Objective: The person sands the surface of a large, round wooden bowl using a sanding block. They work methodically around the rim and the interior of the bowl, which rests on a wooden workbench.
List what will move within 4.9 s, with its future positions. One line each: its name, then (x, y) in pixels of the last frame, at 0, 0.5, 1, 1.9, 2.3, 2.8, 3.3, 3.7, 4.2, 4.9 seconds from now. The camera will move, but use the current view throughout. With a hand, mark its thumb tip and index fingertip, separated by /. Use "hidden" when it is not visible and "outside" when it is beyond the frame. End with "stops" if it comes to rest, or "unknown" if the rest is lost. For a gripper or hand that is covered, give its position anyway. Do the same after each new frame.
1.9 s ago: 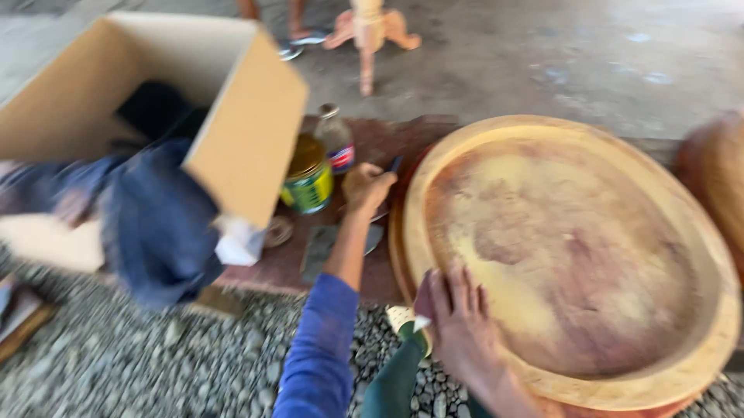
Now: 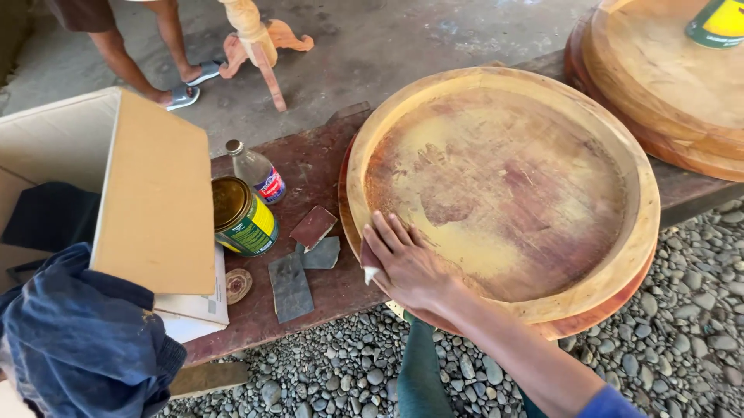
folded maroon sandpaper: (371, 260) (349, 249) (389, 293) (636, 236) (607, 279) (616, 269) (615, 248) (578, 297) (602, 267) (620, 220)
right hand: (377, 277)/(373, 230) (360, 269)/(351, 222) (403, 314)/(395, 264) (633, 256)/(628, 233) (596, 296)/(584, 276) (609, 284)/(590, 272) (608, 274)/(589, 259) (587, 294)/(586, 258) (604, 275)/(618, 234) (614, 222)/(628, 195)

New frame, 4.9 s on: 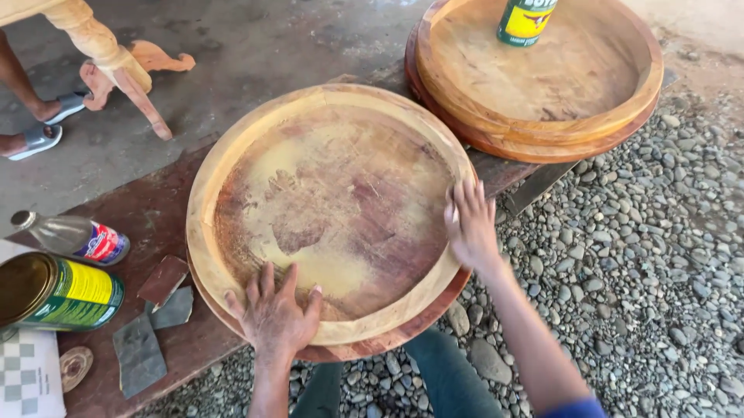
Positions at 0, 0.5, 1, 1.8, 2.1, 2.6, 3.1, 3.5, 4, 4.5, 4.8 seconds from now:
folded maroon sandpaper: (455, 207) (440, 259) (469, 239) (485, 166) (491, 221) (476, 259) (476, 266) (457, 260) (478, 188) (475, 168) (440, 225)
right hand: (448, 210)/(459, 182) (439, 262)/(445, 227) (457, 239)/(468, 209) (491, 169)/(475, 162) (502, 216)/(485, 201) (475, 257)/(473, 241) (474, 259)/(472, 246) (435, 274)/(470, 241) (480, 191)/(479, 174) (484, 186)/(475, 169) (453, 251)/(449, 222)

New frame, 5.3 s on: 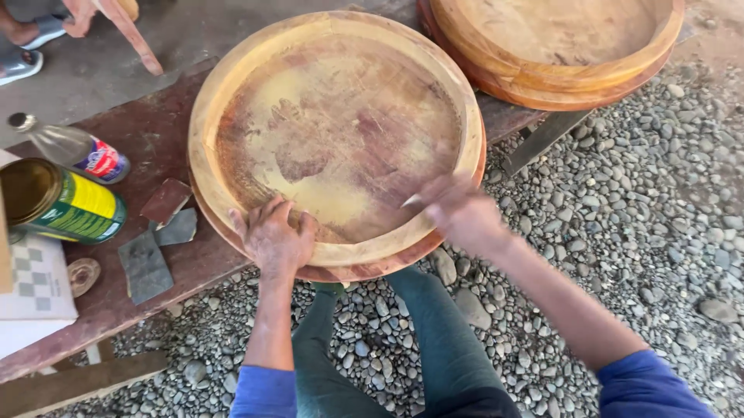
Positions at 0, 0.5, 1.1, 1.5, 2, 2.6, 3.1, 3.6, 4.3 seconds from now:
folded maroon sandpaper: (418, 201) (423, 197) (369, 250) (325, 261) (366, 259) (412, 259) (405, 272) (394, 277) (460, 199)
left hand: (303, 216)/(289, 205) (301, 216)/(289, 204) (298, 275)/(277, 244) (333, 269)/(328, 251) (368, 276)/(365, 239) (403, 271)/(414, 234) (395, 280)/(404, 246) (381, 286)/(392, 250) (442, 214)/(445, 184)
right hand: (425, 214)/(418, 204) (429, 211)/(424, 192) (397, 231)/(373, 230) (394, 260)/(390, 240) (463, 177)/(461, 155) (478, 174)/(470, 168) (479, 171)/(459, 177) (476, 169)/(458, 176) (474, 165)/(455, 169)

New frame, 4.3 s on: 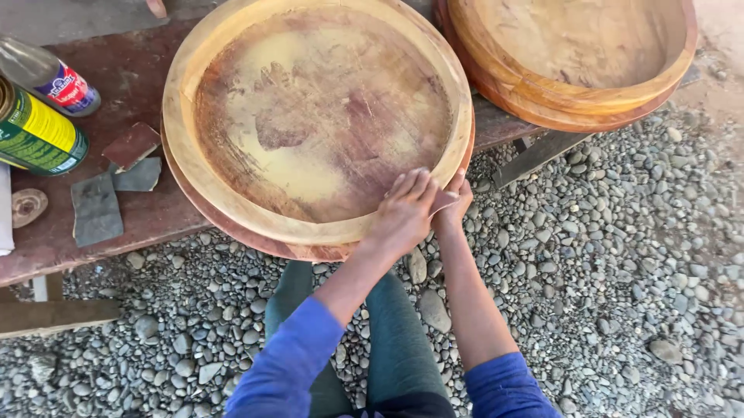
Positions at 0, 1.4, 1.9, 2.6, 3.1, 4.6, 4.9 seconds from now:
folded maroon sandpaper: (439, 201) (480, 150) (489, 124) (466, 177) (445, 190) (449, 182) (465, 176)
left hand: (418, 213)/(426, 183) (464, 166)/(471, 133) (472, 140)/(475, 109) (454, 189)/(460, 151) (449, 201)/(451, 170) (441, 191)/(444, 157) (460, 194)/(453, 160)
right hand: (463, 170)/(444, 171) (454, 179)/(445, 174) (459, 178)/(444, 176) (452, 180)/(442, 177) (453, 178)/(442, 174) (459, 178)/(443, 175) (461, 187)/(440, 167)

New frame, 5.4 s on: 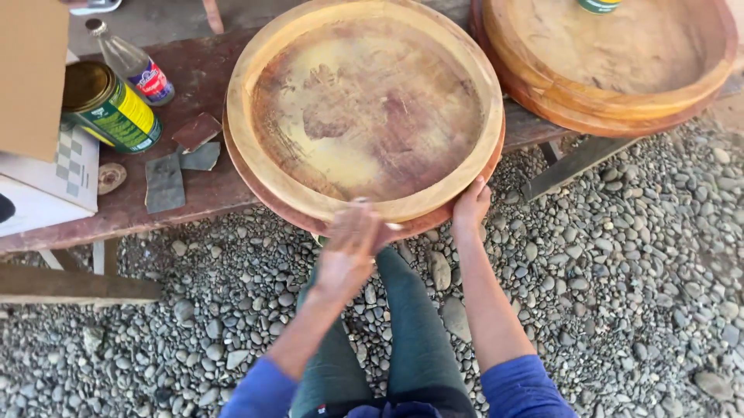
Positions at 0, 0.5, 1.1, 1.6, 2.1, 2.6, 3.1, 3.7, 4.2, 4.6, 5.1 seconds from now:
folded maroon sandpaper: (381, 232) (358, 253) (365, 233) (282, 180) (278, 164) (308, 190) (398, 217) (361, 192) (425, 186) (322, 187) (331, 200)
left hand: (362, 243)/(375, 211) (342, 249)/(363, 227) (350, 229)/(366, 211) (302, 197)/(309, 181) (310, 176)/(305, 172) (332, 203)/(319, 191) (405, 248)/(394, 210) (382, 189)/(364, 165) (449, 192)/(426, 168) (355, 184)/(337, 163) (354, 187)/(345, 163)
right hand: (481, 176)/(467, 179) (469, 192)/(463, 204) (465, 193)/(462, 205) (471, 194)/(467, 206) (468, 193)/(465, 207) (469, 192)/(466, 207) (407, 231)/(392, 241) (423, 209)/(419, 202) (445, 169)/(444, 166) (440, 162)/(446, 168) (442, 150)/(449, 165)

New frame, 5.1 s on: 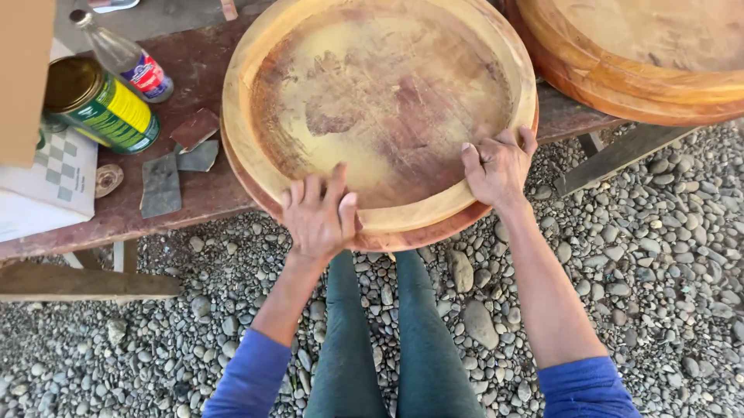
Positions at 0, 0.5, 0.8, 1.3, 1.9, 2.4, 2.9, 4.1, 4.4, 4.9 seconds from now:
folded maroon sandpaper: (339, 209) (364, 196) (335, 194) (351, 201) (411, 191) (402, 193) (390, 195) (434, 180) (346, 185) (312, 181)
left hand: (365, 195)/(355, 167) (401, 210)/(381, 168) (357, 196)/(345, 163) (385, 206)/(371, 174) (433, 196)/(413, 167) (425, 197)/(407, 177) (420, 196)/(401, 166) (462, 191)/(436, 158) (386, 192)/(372, 160) (348, 190)/(344, 162)

